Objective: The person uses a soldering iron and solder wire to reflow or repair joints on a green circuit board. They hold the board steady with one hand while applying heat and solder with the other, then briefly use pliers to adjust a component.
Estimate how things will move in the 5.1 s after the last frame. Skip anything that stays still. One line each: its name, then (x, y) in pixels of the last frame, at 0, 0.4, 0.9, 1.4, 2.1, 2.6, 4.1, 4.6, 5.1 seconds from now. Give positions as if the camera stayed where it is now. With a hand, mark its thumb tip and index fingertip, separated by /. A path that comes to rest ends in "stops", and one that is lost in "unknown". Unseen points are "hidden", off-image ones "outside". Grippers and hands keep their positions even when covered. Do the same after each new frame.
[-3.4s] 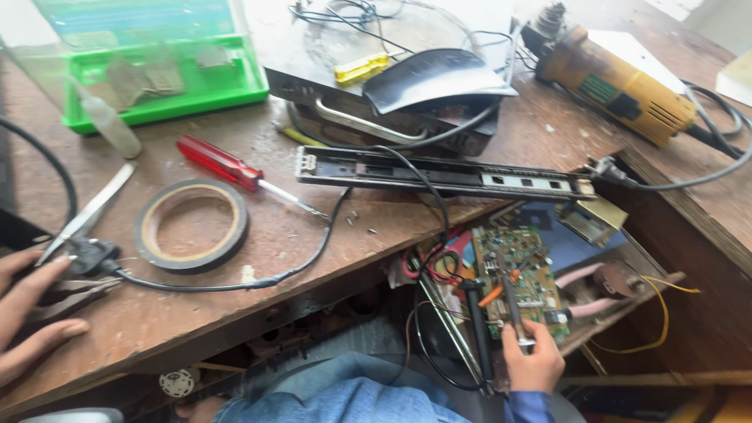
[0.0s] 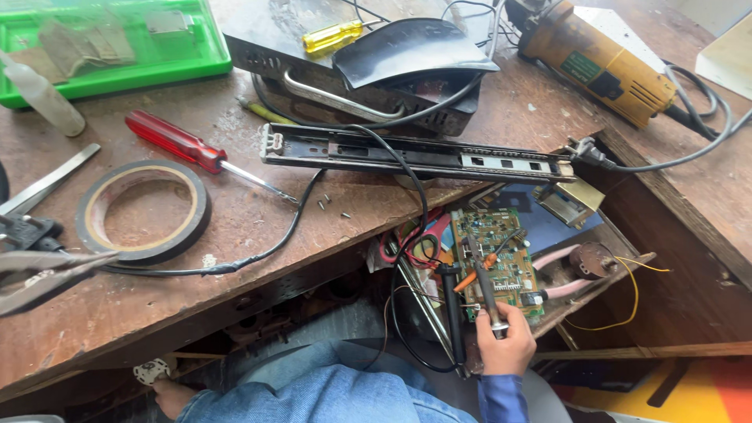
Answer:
blue-handled pliers: (26, 280) (238, 210) (437, 217) (437, 223) (439, 215) (442, 211) (482, 234) (489, 267) (488, 290)
dark metal rod tool with chrome end: (486, 291) (482, 291) (485, 298) (488, 297) (481, 300) (475, 297) (519, 293) (519, 304) (520, 309)
left hand: (80, 266)/(47, 181) (214, 210)/(241, 143) (432, 211)/(475, 170) (438, 218)/(472, 184) (436, 210)/(466, 188) (434, 197)/(452, 180) (480, 235)/(474, 216) (484, 261)/(472, 248) (505, 301)/(471, 277)
right hand: (484, 310)/(495, 306) (482, 310)/(491, 303) (481, 309)/(484, 302) (486, 312)/(483, 306) (481, 319)/(477, 309) (481, 321)/(478, 312) (502, 294)/(504, 289) (510, 291)/(512, 298) (507, 296)/(519, 301)

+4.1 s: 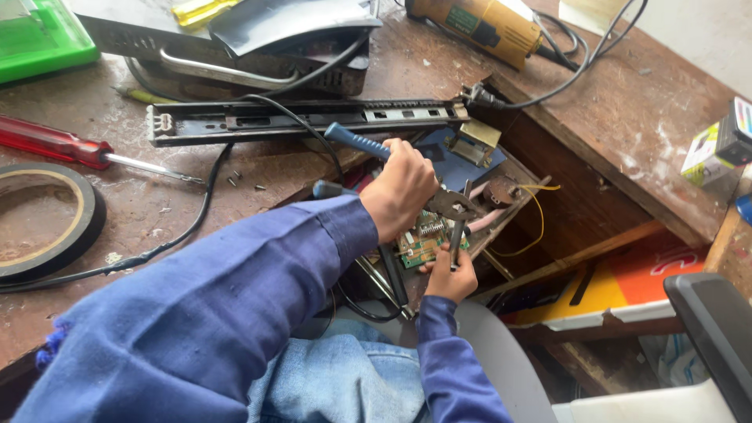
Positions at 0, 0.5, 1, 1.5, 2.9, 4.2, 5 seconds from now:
blue-handled pliers: (411, 193) (423, 222) (426, 243) (435, 252) (396, 172) (375, 167) (374, 177)
dark metal rod tool with chrome end: (456, 241) (457, 251) (459, 255) (463, 258) (430, 247) (421, 254) (429, 254)
left hand: (409, 194)/(400, 177) (418, 217)/(405, 208) (443, 249)/(409, 235) (450, 255)/(412, 249) (381, 176)/(439, 156) (372, 147)/(382, 126) (365, 169)/(368, 148)
right hand: (442, 246)/(443, 241) (447, 240)/(450, 247) (445, 246)/(457, 247) (441, 246)/(458, 239) (425, 267)/(426, 255) (424, 275)/(421, 262) (429, 273)/(427, 262)

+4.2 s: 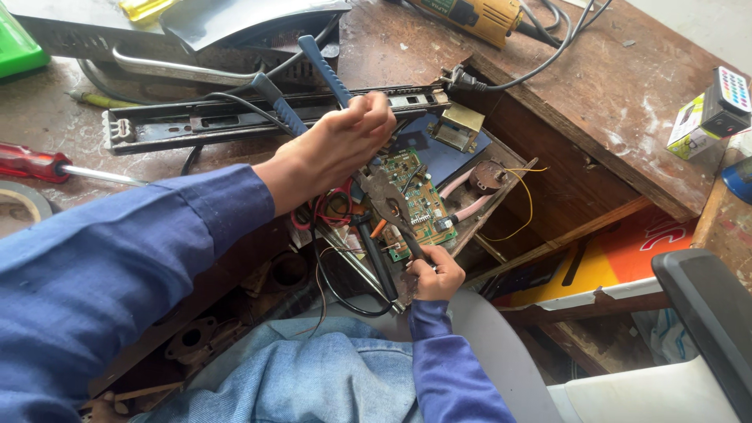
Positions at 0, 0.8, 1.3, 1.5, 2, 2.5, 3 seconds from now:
blue-handled pliers: (358, 159) (359, 169) (367, 176) (371, 179) (389, 197) (395, 206) (407, 219)
dark metal rod tool with chrome end: (412, 243) (421, 243) (431, 237) (437, 235) (448, 235) (449, 235) (440, 235)
left hand: (354, 138)/(363, 116) (349, 162)/(351, 139) (362, 165)/(358, 148) (368, 168)/(363, 152) (383, 182)/(376, 171) (382, 204)/(380, 191) (403, 225)/(397, 206)
right hand: (417, 264)/(413, 252) (422, 262)/(419, 250) (428, 255)/(426, 247) (431, 251)/(430, 244) (436, 246)/(438, 240) (435, 236)/(444, 231) (411, 227)/(444, 221)

